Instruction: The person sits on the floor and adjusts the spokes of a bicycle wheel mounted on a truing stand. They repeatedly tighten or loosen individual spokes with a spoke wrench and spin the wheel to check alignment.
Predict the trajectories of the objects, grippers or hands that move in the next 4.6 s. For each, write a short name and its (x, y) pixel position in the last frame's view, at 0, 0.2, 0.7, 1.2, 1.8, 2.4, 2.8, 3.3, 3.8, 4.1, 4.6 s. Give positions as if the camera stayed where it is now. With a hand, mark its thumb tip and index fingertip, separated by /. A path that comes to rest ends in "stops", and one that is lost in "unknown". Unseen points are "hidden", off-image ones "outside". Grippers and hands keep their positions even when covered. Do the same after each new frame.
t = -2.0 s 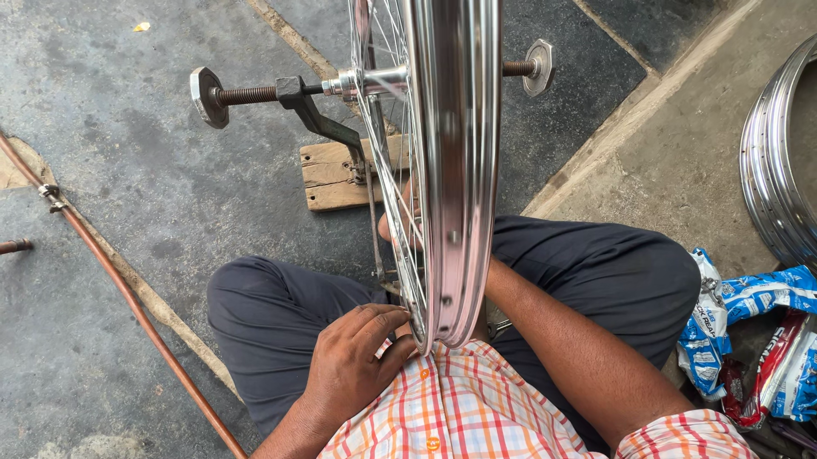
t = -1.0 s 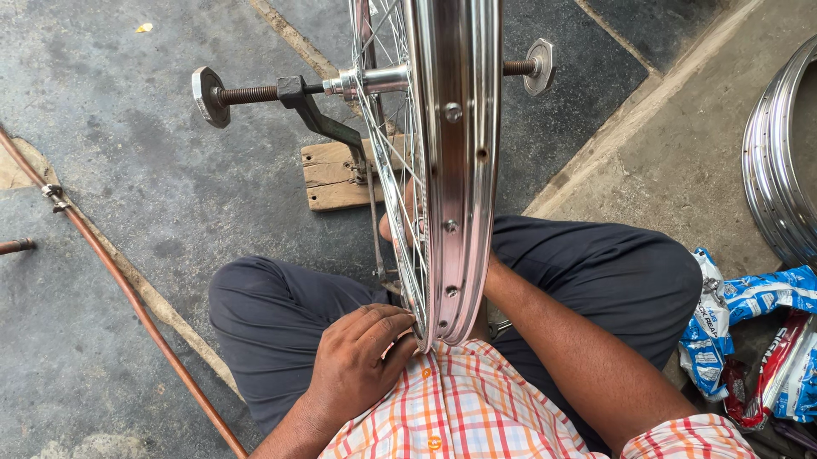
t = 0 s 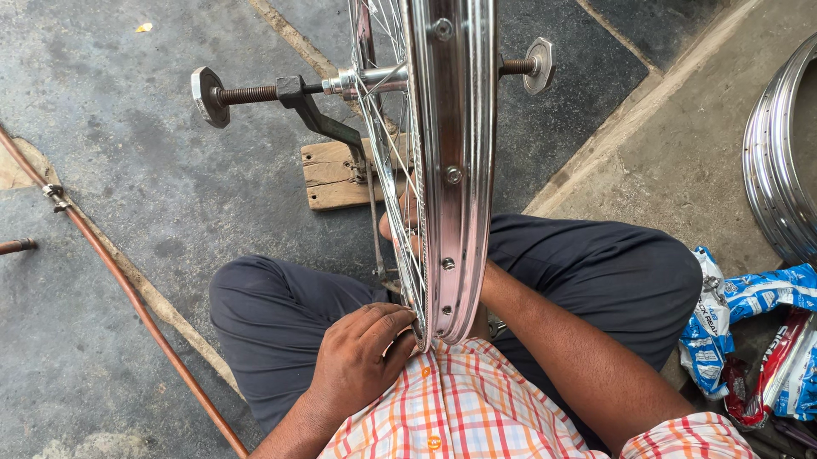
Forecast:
small round metal spoke wrench: (415, 246) (416, 245) (416, 239) (406, 257) (420, 218) (403, 253) (406, 256) (403, 256) (399, 253) (400, 256) hidden
left hand: (416, 341)/(410, 319) (415, 341)/(411, 319) (421, 344)/(413, 321) (422, 346)/(414, 322) (415, 332)/(410, 312) (411, 323)/(408, 306) (414, 325)/(410, 307) (414, 323)/(409, 308) (413, 323)/(409, 303) (434, 355)/(415, 321) (439, 358)/(420, 334)
right hand: (419, 244)/(414, 244) (419, 246)/(414, 247) (412, 258)/(406, 257) (418, 231)/(411, 229) (424, 232)/(424, 223) (404, 253)/(400, 241) (400, 254)/(396, 241) (398, 263)/(397, 249) (397, 260)/(400, 247) (407, 252)/(406, 245) (408, 277)/(409, 268)

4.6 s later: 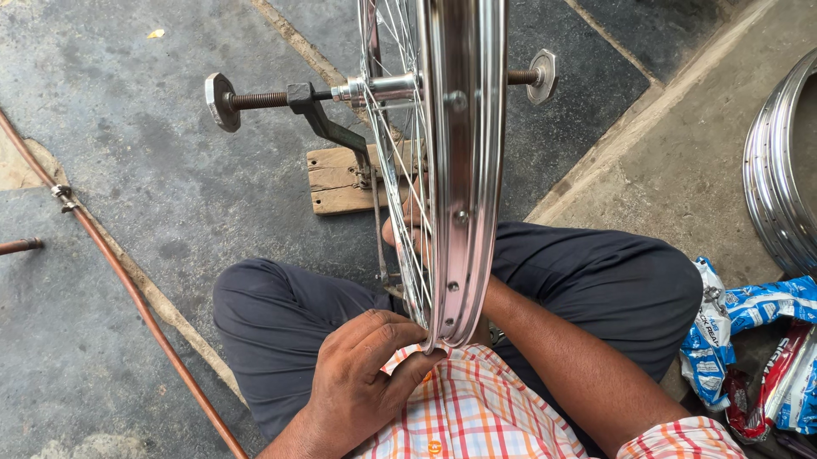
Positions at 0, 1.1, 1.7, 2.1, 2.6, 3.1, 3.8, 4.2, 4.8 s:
small round metal spoke wrench: hidden hidden hidden hidden (419, 239) (418, 240) (418, 239) (422, 238) (415, 256)
left hand: (441, 363)/(422, 339) (413, 331)/(405, 309) (414, 331)/(407, 312) (415, 333)/(407, 312) (415, 330)/(408, 311) (416, 332)/(409, 314) (423, 338)/(412, 319) (415, 332)/(409, 315) (413, 334)/(409, 315)
right hand: (410, 282)/(410, 274) (424, 270)/(424, 268) (425, 269)/(425, 267) (424, 268)/(423, 266) (423, 268)/(422, 268) (421, 267)/(420, 266) (420, 264)/(419, 264) (427, 257)/(425, 256) (426, 271)/(425, 270)

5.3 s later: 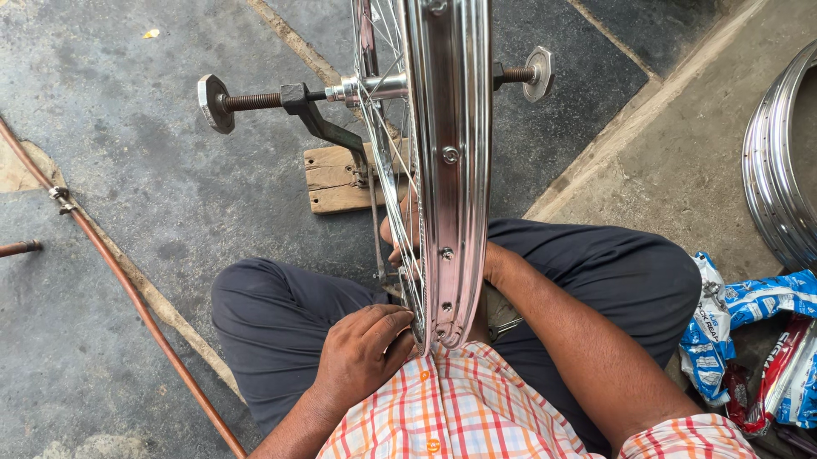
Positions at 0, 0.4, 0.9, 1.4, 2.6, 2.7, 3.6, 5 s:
small round metal spoke wrench: (407, 270) (410, 271) (406, 269) (408, 271) (401, 258) (400, 257) (408, 269) (412, 249)
right hand: (432, 262)/(428, 256) (427, 269)/(415, 255) (417, 263)/(411, 258) (432, 262)/(431, 243) (420, 259)/(407, 243) (418, 260)/(403, 241) (431, 199)/(402, 222) (413, 248)/(417, 249)

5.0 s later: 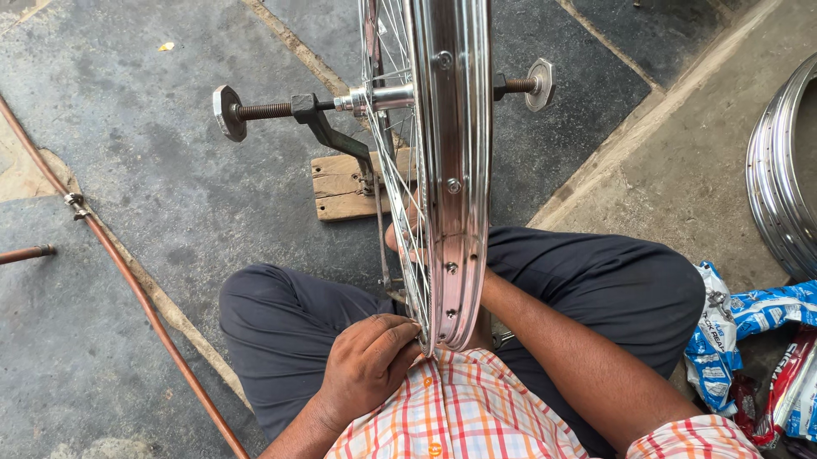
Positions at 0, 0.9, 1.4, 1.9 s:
right hand: (417, 256)/(421, 256) (415, 272)/(418, 274) (430, 235)/(425, 244) (435, 225)/(425, 234)

